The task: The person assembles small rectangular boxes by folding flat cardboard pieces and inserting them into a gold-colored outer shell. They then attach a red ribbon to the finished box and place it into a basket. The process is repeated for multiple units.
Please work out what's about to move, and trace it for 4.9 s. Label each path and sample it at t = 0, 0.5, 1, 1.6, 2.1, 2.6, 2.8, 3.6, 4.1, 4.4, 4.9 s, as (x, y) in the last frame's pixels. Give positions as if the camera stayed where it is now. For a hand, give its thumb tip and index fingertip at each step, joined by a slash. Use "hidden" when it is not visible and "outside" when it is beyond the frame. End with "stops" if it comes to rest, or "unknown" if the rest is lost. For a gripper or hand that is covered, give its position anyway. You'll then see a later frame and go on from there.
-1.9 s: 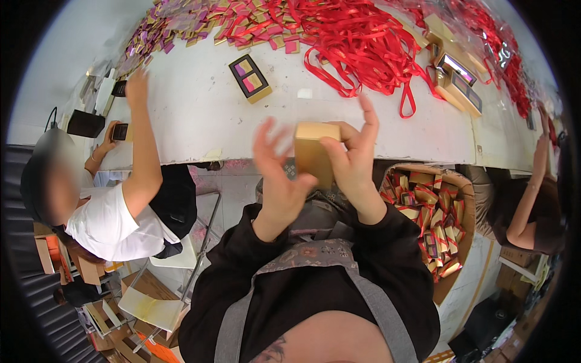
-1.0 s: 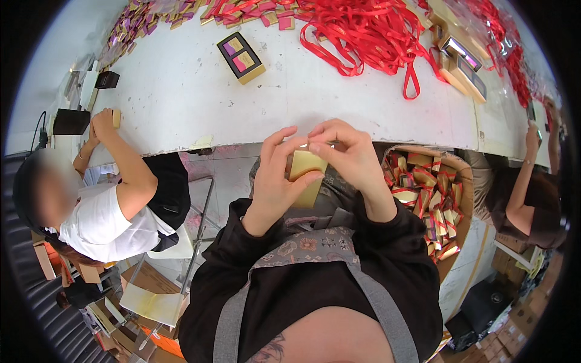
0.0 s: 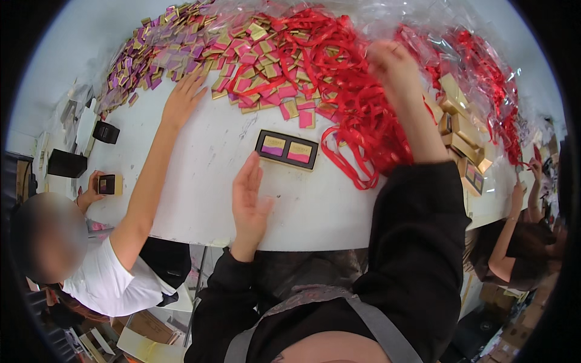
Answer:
gold gift box: (286, 150) (285, 186) (288, 225) (312, 263) (305, 269) (314, 264) (334, 251) (446, 158) stops
gold gift box: (110, 184) (110, 184) (110, 184) (110, 184) (110, 184) (110, 184) (110, 184) (289, 168) (294, 192) (316, 248) (332, 227)
clear plastic sleeve: (377, 36) (199, 169) (282, 226) (316, 268) (314, 276) (320, 274) (338, 263) hidden hidden hidden hidden
clear plastic sleeve: hidden hidden hidden hidden hidden hidden hidden (315, 84) (207, 211) (243, 217) (284, 219)
left hand: (270, 192)/(248, 157) (164, 180)/(199, 150) (241, 209)/(283, 192) (320, 262)/(306, 238) (321, 269)/(310, 247) (327, 271)/(319, 249) (323, 263)/(313, 233) (264, 180)/(265, 135) (226, 201)/(196, 198) (259, 208)/(241, 208) (292, 222)/(290, 205)
right hand: (372, 51)/(372, 44) (301, 210)/(289, 187) (309, 276)/(324, 224) (323, 250)/(329, 245) (325, 251)/(319, 245) (334, 267)/(328, 254) (354, 257)/(350, 247) (342, 131)/(338, 118) (310, 210)/(317, 169) (336, 257)/(330, 229) (357, 219)/(360, 226)

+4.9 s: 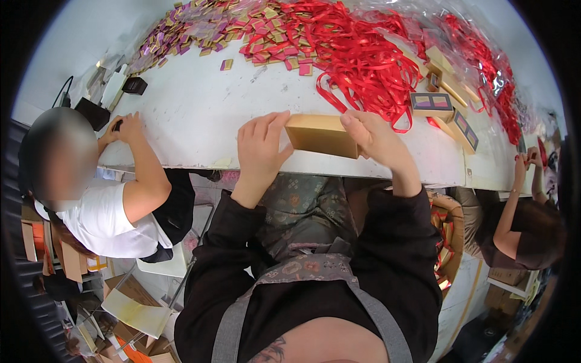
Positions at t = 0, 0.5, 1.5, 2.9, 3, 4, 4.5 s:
gold gift box: (322, 135) (344, 136) (334, 138) (312, 185) (312, 187) (306, 198) (477, 83)
clear plastic sleeve: (281, 132) (302, 140) (297, 123) (318, 177) (318, 179) (310, 189) hidden
left hand: (289, 142)/(285, 113) (303, 156)/(306, 124) (300, 131)/(306, 104) (329, 174)/(318, 146) (327, 176)/(318, 149) (315, 179)/(309, 162) (265, 122)/(257, 98)
right hand: (341, 116)/(348, 138) (361, 109)/(372, 139) (352, 157)/(366, 145) (331, 155)/(329, 149) (330, 155)/(327, 152) (324, 175)/(315, 162) (382, 97)/(382, 83)

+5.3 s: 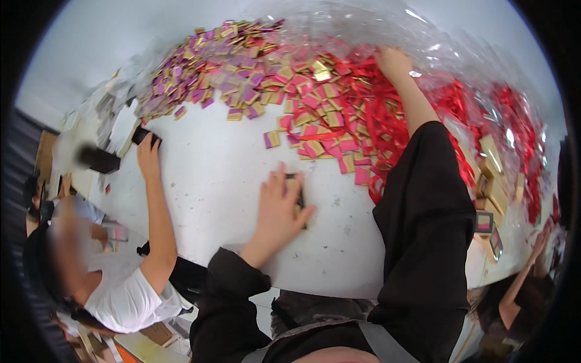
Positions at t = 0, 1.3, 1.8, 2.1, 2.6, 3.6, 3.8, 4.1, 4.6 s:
gold gift box: (294, 197) outside outside outside outside outside (346, 359) (335, 336) (348, 362)
clear plastic sleeve: (386, 45) (256, 213) (305, 253) (343, 294) (355, 292) (326, 325) (338, 329) (318, 298) hidden
left hand: (310, 207)/(297, 173) (216, 224)/(238, 190) (261, 259)/(273, 221) (314, 270)/(333, 259) (346, 285)/(347, 254) (336, 320)/(329, 299) (341, 331)/(339, 318) (317, 294)/(319, 260) (339, 275)/(333, 251)
right hand: (375, 56)/(376, 47) (337, 297)/(334, 292) (329, 305)/(358, 279) (348, 328)/(355, 290) (383, 268)/(379, 264) (339, 313)/(335, 307) (346, 335)/(343, 332) (341, 333)/(343, 331) (372, 255)/(370, 245)

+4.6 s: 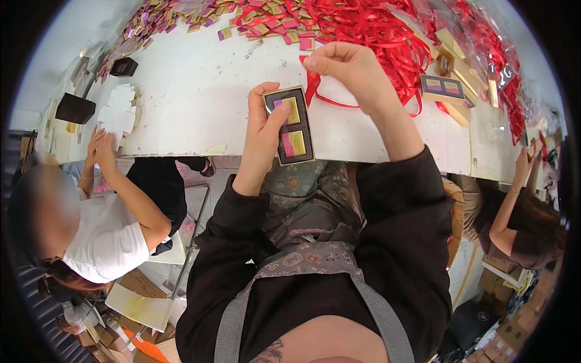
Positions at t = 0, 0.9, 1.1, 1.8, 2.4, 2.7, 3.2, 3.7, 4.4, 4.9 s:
gold gift box: (442, 89) (442, 89) (442, 89) (442, 89) (442, 89) (442, 89) (438, 91) (286, 129) (276, 138) (273, 135)
gold gift box: (290, 125) (268, 129) (267, 129) (277, 109) (307, 127) (393, 190) hidden hidden hidden hidden
red ribbon loop: (312, 82) (274, 125) (273, 110) (302, 140) (299, 119) (389, 187) hidden hidden hidden hidden
red ribbon loop: hidden (344, 88) (344, 88) (344, 88) (344, 88) (344, 88) (344, 88) (331, 100) (277, 143) (294, 112)
left hand: (288, 108)/(277, 87) (236, 93)/(256, 91) (247, 103)/(248, 88) (266, 86)/(261, 83) (313, 118)/(266, 108) (380, 182)/(369, 132) (346, 139)/(339, 114) (284, 119)/(269, 94) (246, 98)/(274, 102) (244, 96)/(273, 80)
right hand: (308, 63)/(307, 62) (302, 167)/(298, 152) (296, 165)/(291, 144) (312, 142)/(299, 145) (339, 140)/(336, 141) (405, 201)/(406, 181) (422, 106)/(439, 88) (327, 90)/(331, 99) (324, 166)/(313, 160) (309, 151)/(305, 145)

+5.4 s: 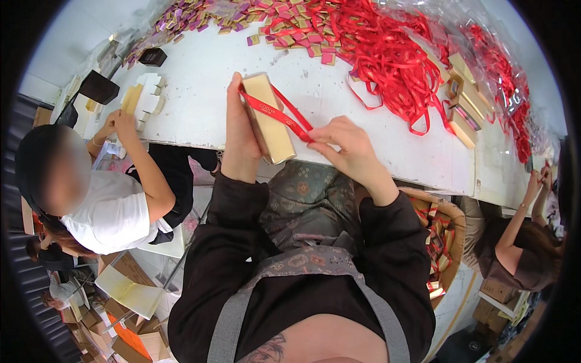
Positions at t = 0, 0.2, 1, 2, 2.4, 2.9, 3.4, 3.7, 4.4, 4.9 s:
gold gift box: (268, 118) (272, 114) (302, 120) (426, 220) hidden hidden hidden hidden hidden hidden
gold gift box: (461, 130) (461, 130) (461, 130) (461, 130) (463, 129) (345, 150) (332, 158) (353, 153) (323, 137) (319, 122)
red ribbon loop: (277, 112) (274, 112) (309, 105) (409, 215) hidden hidden hidden hidden hidden hidden
red ribbon loop: hidden hidden hidden hidden hidden (423, 117) (416, 118) (389, 105) (330, 130) (333, 100)
left hand: (232, 76)/(268, 85) (232, 79)/(263, 78) (281, 87)/(293, 76) (365, 160)/(355, 126) (341, 147)/(343, 130) (341, 141)/(318, 105) (340, 150)/(341, 120) (349, 128)/(353, 110) (297, 91)/(313, 97) (316, 97)/(316, 80)
right hand: (316, 144)/(313, 137) (305, 151)/(303, 134) (324, 164)/(319, 155) (425, 202)/(427, 180) (464, 134)/(468, 127) (360, 151)/(346, 158) (415, 127)/(418, 121) (403, 83)/(394, 82) (348, 173)/(341, 160) (337, 164)/(331, 159)

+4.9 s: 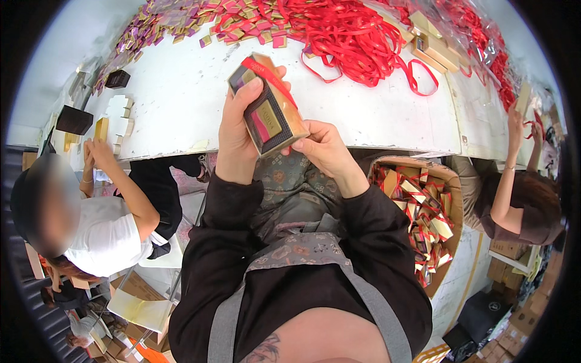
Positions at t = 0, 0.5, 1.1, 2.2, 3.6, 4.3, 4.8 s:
gold gift box: (268, 105) (259, 90) (364, 155) hidden hidden hidden hidden
gold gift box: (430, 60) (430, 60) (430, 60) (284, 125) (251, 98) (245, 88) (245, 111)
red ribbon loop: (271, 79) (282, 127) (354, 146) hidden hidden hidden hidden
red ribbon loop: hidden hidden hidden hidden (264, 95) (272, 120) (245, 83)
left hand: (256, 81)/(259, 65) (252, 72)/(234, 66) (345, 149)/(325, 114) (282, 147)/(278, 100) (223, 65)/(248, 59) (230, 56)/(232, 57) (247, 85)/(214, 85)
right hand: (297, 143)/(290, 139) (301, 123)/(290, 124) (376, 177)/(372, 151) (275, 121)/(284, 130) (292, 133)/(292, 124) (288, 118)/(279, 116) (315, 125)/(306, 122)

